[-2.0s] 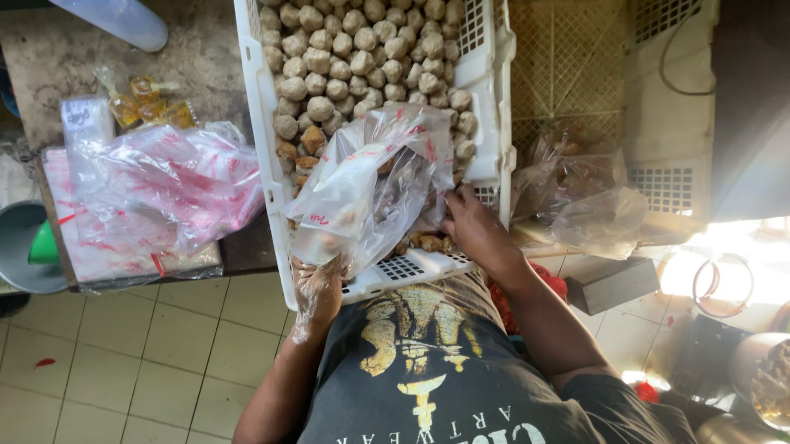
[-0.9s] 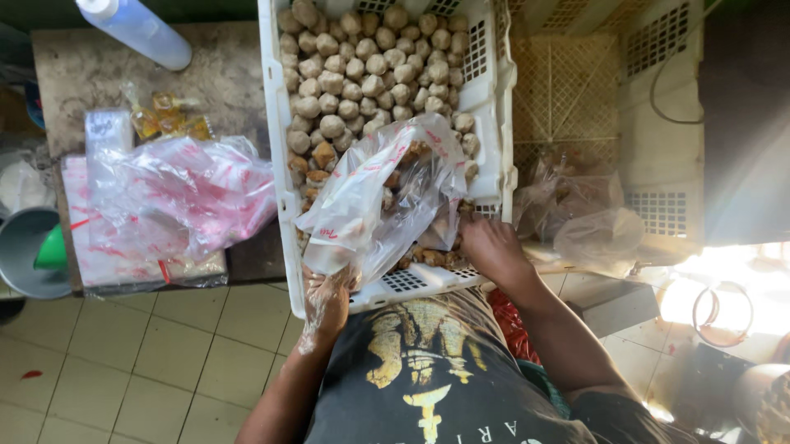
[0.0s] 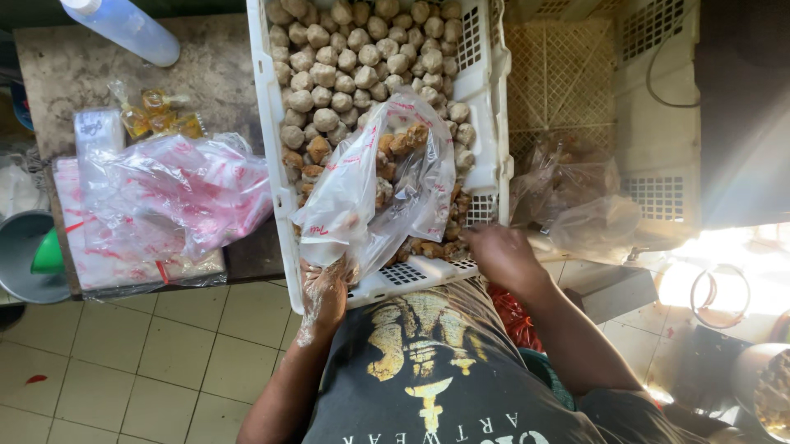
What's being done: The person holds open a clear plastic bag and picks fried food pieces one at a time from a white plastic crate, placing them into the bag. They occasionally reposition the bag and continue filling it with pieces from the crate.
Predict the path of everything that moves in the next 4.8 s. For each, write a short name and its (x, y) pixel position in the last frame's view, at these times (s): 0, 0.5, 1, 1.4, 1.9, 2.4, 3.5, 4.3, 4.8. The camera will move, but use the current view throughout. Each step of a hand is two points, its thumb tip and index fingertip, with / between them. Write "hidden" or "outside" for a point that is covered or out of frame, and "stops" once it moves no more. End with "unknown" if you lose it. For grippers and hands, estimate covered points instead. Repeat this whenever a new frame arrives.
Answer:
clear plastic bag with red print: (377, 185) (374, 173) (378, 183) (373, 188) (369, 173) (360, 182) (350, 183) (353, 192) (344, 200)
left hand: (344, 249)/(340, 227) (352, 243)/(352, 220) (346, 255)/(336, 239) (340, 256)/(326, 241) (351, 249)/(348, 234) (331, 252)/(320, 228) (314, 256)/(305, 229) (321, 267)/(316, 245) (305, 274)/(291, 246)
right hand: (474, 246)/(464, 232) (432, 210)/(433, 187) (451, 197)/(450, 192) (446, 193)/(448, 185) (424, 209)/(412, 185) (429, 219)/(438, 192) (439, 203)/(452, 196) (453, 199)/(453, 178) (435, 191)/(435, 178)

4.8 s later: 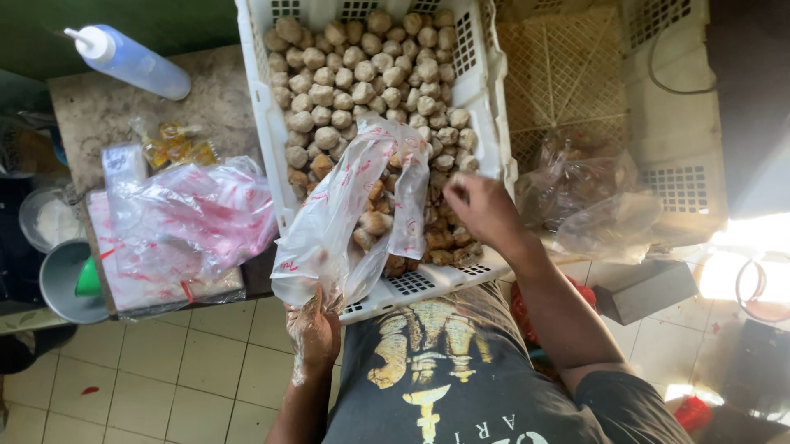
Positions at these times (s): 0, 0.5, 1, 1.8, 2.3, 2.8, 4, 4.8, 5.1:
clear plastic bag with red print: (354, 212) (357, 217) (346, 219) (347, 223) (350, 216) (347, 218) stops
left hand: (319, 286)/(306, 259) (324, 288)/(312, 264) (301, 289)/(300, 258) (304, 292)/(297, 261) (313, 286)/(304, 259) (326, 285)/(313, 253) (313, 278)/(297, 250) (313, 274)/(306, 241) (304, 278)/(289, 248)
right hand: (444, 199)/(445, 185) (450, 214)/(460, 188) (434, 206)/(440, 191) (432, 183)/(440, 182) (427, 208)/(430, 179) (399, 214)/(390, 200) (433, 208)/(440, 205) (402, 224)/(402, 197) (430, 258)/(436, 226)

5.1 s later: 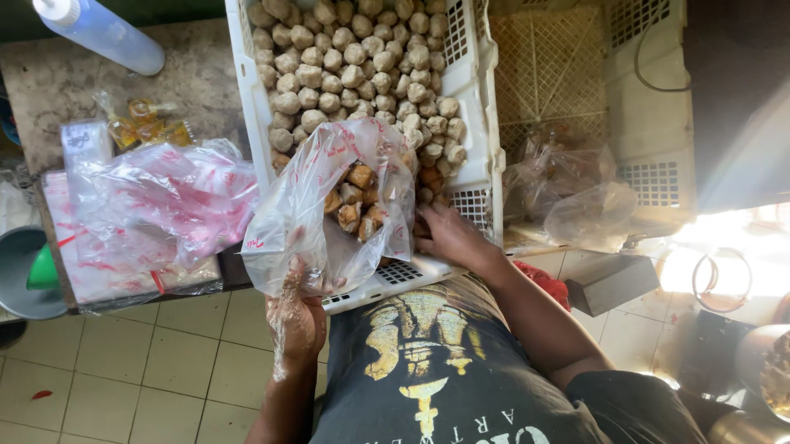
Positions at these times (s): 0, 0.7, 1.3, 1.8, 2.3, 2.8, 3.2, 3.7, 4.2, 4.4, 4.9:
golden fried food piece: hidden hidden hidden hidden hidden hidden hidden hidden (433, 213) (368, 212) hidden
left hand: (294, 263)/(277, 233) (304, 267)/(287, 233) (298, 264)/(279, 229) (285, 272)/(272, 239) (288, 267)/(276, 234) (294, 273)/(279, 240) (295, 273)/(281, 240) (293, 275)/(277, 243) (296, 270)/(297, 241) (297, 268)/(302, 236) (303, 269)/(308, 247)
right hand: (419, 247)/(425, 215) (405, 219)/(399, 192) (422, 243)/(415, 225) (432, 247)/(446, 238) (445, 261)/(440, 249) (414, 201)/(411, 184) (443, 231)/(443, 213) (422, 193)/(424, 190) (421, 237)/(423, 215) (385, 224)/(378, 199) (414, 252)/(419, 233)

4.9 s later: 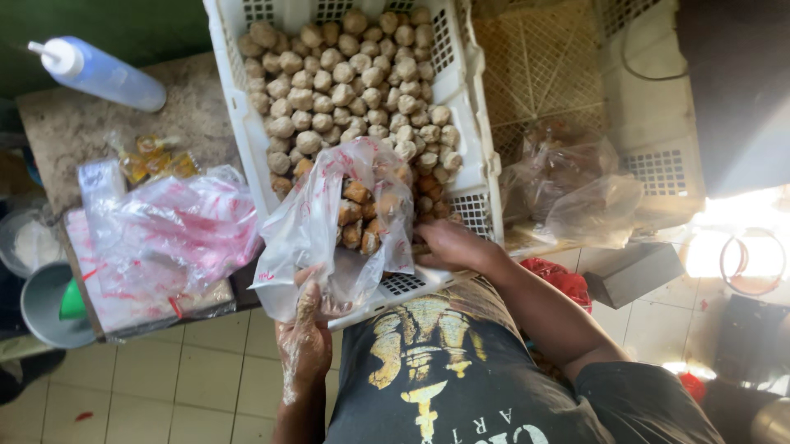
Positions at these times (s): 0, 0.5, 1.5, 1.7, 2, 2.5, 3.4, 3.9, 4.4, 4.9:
left hand: (309, 289)/(313, 267) (319, 286)/(326, 262) (304, 287)/(312, 262) (284, 287)/(292, 262) (287, 289)/(296, 263) (299, 279)/(308, 256) (310, 287)/(307, 260) (325, 283)/(324, 258) (312, 288)/(315, 262) (318, 284)/(326, 259)
right hand: (419, 262)/(424, 242) (364, 256)/(373, 242) (391, 248)/(402, 214) (408, 205)/(413, 188) (432, 230)/(428, 189) (424, 249)/(424, 202) (445, 251)/(462, 242) (416, 241)/(425, 236) (440, 238)/(444, 233) (393, 252)/(401, 217)

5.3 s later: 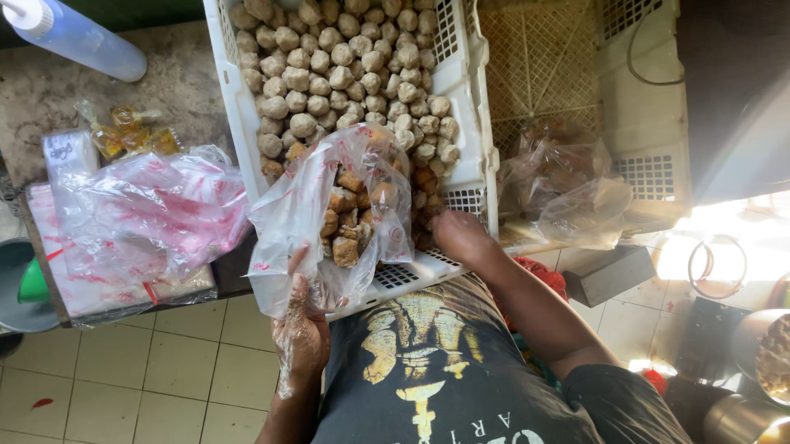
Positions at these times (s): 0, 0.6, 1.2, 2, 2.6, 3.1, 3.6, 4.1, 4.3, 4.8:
left hand: (295, 280)/(295, 252) (294, 279)/(301, 257) (302, 287)/(300, 269) (280, 280)/(285, 261) (296, 284)/(290, 260) (279, 273)/(301, 262) (311, 286)/(307, 260) (267, 279)/(286, 268) (292, 290)/(289, 261) (296, 290)/(292, 271)
right hand: (439, 232)/(443, 236) (420, 244)/(423, 244) (434, 211)/(436, 204) (389, 199)/(393, 183) (426, 188)/(426, 187) (375, 212)/(366, 201) (435, 208)/(432, 191) (385, 183)/(381, 177) (418, 180)/(422, 168) (410, 163)/(409, 171)

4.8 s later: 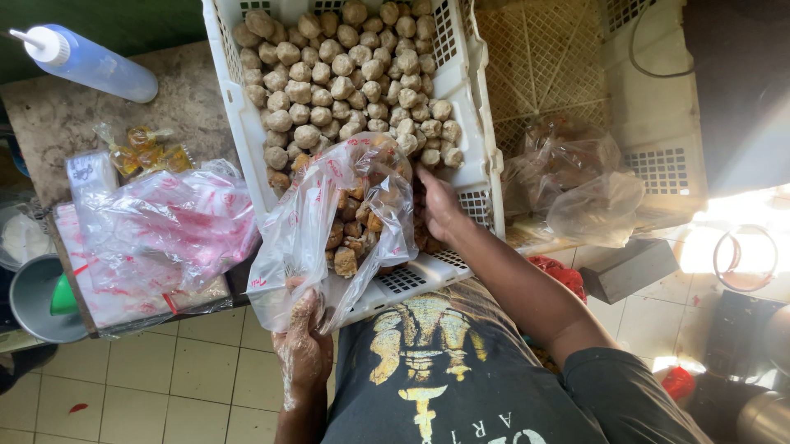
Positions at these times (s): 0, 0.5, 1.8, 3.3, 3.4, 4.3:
left hand: (307, 298)/(303, 280) (318, 299)/(308, 275) (296, 288)/(292, 266) (298, 285)/(315, 260) (307, 286)/(319, 260) (296, 282)/(311, 256)
right hand: (415, 168)/(416, 175) (414, 157)/(401, 166) (422, 193)/(420, 181) (448, 243)/(456, 228) (425, 240)/(425, 223) (425, 249)/(430, 240)

